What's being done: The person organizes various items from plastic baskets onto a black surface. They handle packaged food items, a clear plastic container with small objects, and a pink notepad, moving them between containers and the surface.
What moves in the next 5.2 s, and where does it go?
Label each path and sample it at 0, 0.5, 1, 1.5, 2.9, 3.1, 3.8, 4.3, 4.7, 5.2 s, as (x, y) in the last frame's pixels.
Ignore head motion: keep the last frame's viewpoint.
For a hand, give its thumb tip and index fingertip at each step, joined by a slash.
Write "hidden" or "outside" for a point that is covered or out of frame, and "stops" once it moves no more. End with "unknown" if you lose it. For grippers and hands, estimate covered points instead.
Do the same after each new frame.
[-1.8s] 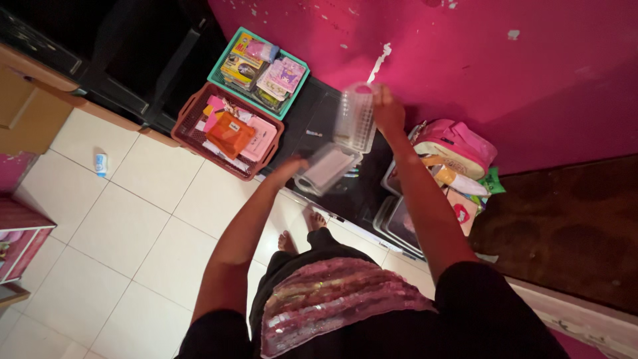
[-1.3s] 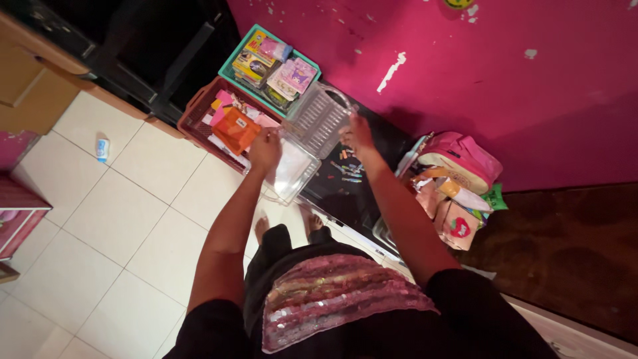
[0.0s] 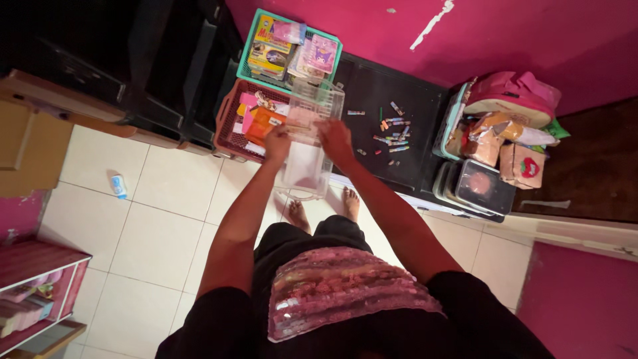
left hand: (286, 132)/(287, 124) (288, 132)/(291, 123) (335, 115)/(341, 119) (329, 119)/(331, 131) (309, 118)/(313, 115) (314, 100)/(317, 96) (308, 132)/(313, 114) (335, 132)/(334, 118) (322, 129)/(322, 112) (309, 131)/(308, 117)
right hand: (320, 132)/(315, 124) (314, 124)/(314, 122) (334, 135)/(335, 126) (365, 165)/(360, 156) (335, 115)/(333, 109) (322, 110)/(321, 99) (324, 127)/(326, 120) (376, 135)/(383, 133) (376, 143)/(380, 142) (327, 126)/(328, 115)

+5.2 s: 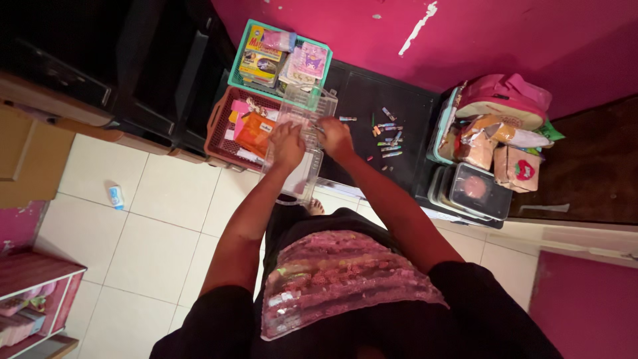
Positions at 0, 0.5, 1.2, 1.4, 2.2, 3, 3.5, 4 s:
left hand: (301, 140)/(300, 126) (303, 146)/(308, 130) (305, 136)/(305, 121) (305, 137)/(306, 123) (307, 137)/(310, 117) (305, 136)/(304, 117) (305, 136)/(310, 118) (307, 137)/(311, 116)
right hand: (318, 134)/(319, 123) (322, 134)/(318, 129) (361, 153)/(360, 149) (333, 129)/(333, 126) (341, 128)/(337, 113) (330, 125)/(330, 118) (329, 121)/(331, 114) (357, 139)/(362, 126)

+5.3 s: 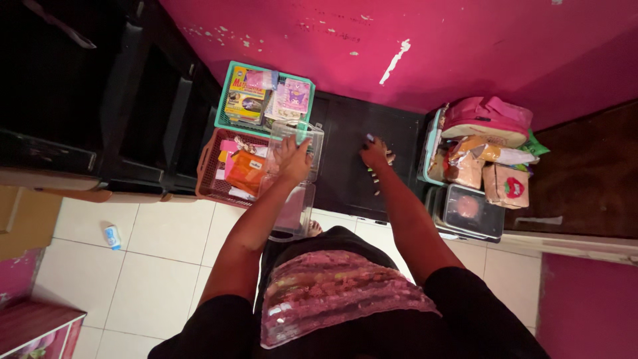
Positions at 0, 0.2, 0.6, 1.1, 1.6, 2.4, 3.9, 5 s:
crayon with pale wrapper: (372, 139) (369, 140) (314, 148) hidden hidden hidden hidden hidden
left hand: (308, 157)/(307, 139) (306, 156)/(302, 136) (298, 158)/(295, 136) (311, 157)/(311, 139) (329, 151)/(330, 130) (294, 165)/(292, 144) (296, 171)/(292, 150) (299, 163)/(293, 144)
right hand: (361, 151)/(364, 143) (359, 154)/(365, 146) (318, 158)/(312, 145) (345, 151)/(349, 136) (368, 156)/(368, 147) (322, 138)/(323, 135) (313, 140)/(305, 132) (341, 142)/(341, 136)

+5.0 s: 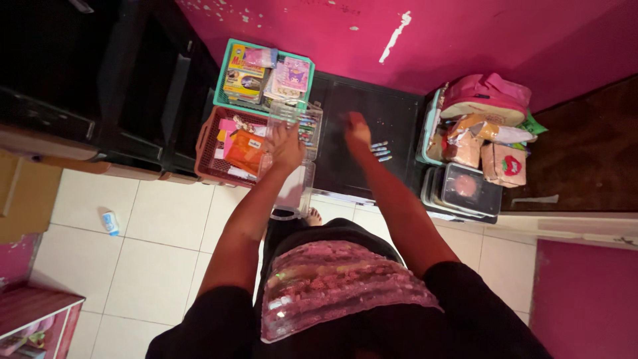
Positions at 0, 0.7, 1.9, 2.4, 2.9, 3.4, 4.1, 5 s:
left hand: (303, 143)/(297, 123) (300, 150)/(296, 128) (314, 150)/(311, 127) (286, 143)/(275, 122) (283, 143)/(277, 134) (278, 143)/(271, 133) (283, 143)/(273, 129) (279, 141)/(267, 125)
right hand: (346, 123)/(345, 117) (314, 117)/(308, 107) (373, 147)/(376, 143) (359, 141)/(363, 135) (359, 136)/(361, 127) (290, 113)/(282, 99) (344, 120)/(348, 110) (293, 126)/(285, 121)

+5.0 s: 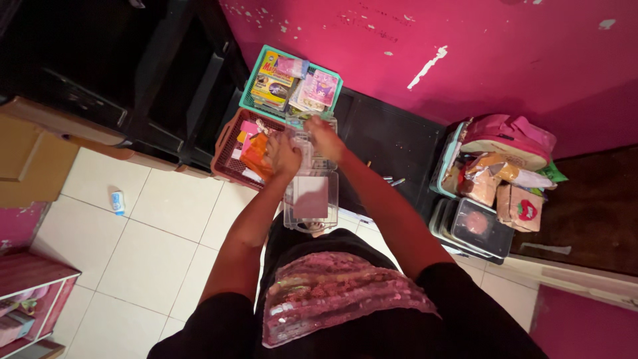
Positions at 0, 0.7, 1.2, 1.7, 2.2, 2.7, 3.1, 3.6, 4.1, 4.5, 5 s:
small bunch of crayons: (394, 182) (394, 182) (394, 182) (394, 182) (394, 182) (397, 184) (402, 181) (377, 168) (377, 167) (361, 145) (308, 137)
left hand: (296, 149)/(287, 131) (293, 133)/(298, 124) (295, 120)/(294, 118) (293, 132)/(289, 121) (314, 136)/(316, 123) (374, 169)/(380, 163) (384, 168)/(384, 165) (375, 153)/(378, 160) (371, 148)/(376, 157) (359, 134)/(360, 133) (309, 124)/(312, 121)
right hand: (313, 136)/(306, 130) (315, 131)/(311, 124) (306, 130)/(307, 124) (301, 129)/(301, 121) (330, 132)/(331, 123) (406, 178)/(416, 177) (390, 179)/(408, 177) (391, 172)/(401, 161) (394, 188)/(403, 189) (391, 159)/(387, 153) (317, 130)/(318, 129)

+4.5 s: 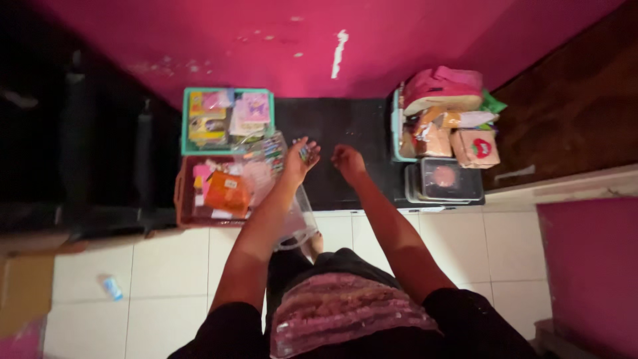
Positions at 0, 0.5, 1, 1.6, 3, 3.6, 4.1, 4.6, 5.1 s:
small bunch of crayons: (305, 154) (253, 167) (235, 181) (235, 175) (234, 176) (238, 171) (237, 179) (232, 180) hidden
left hand: (303, 141)/(305, 140) (252, 152)/(254, 148) (235, 172)/(233, 167) (233, 167)/(231, 159) (232, 167)/(228, 162) (233, 164)/(233, 156) (231, 170)/(235, 164) (226, 169)/(232, 164) (237, 167)/(236, 161)
right hand: (342, 152)/(337, 149) (261, 155)/(262, 153) (252, 154)/(249, 146) (241, 157)/(247, 157) (254, 153)/(254, 151) (238, 167)/(238, 159) (251, 161)/(252, 155) (255, 165)/(253, 161) (259, 160)/(257, 154)

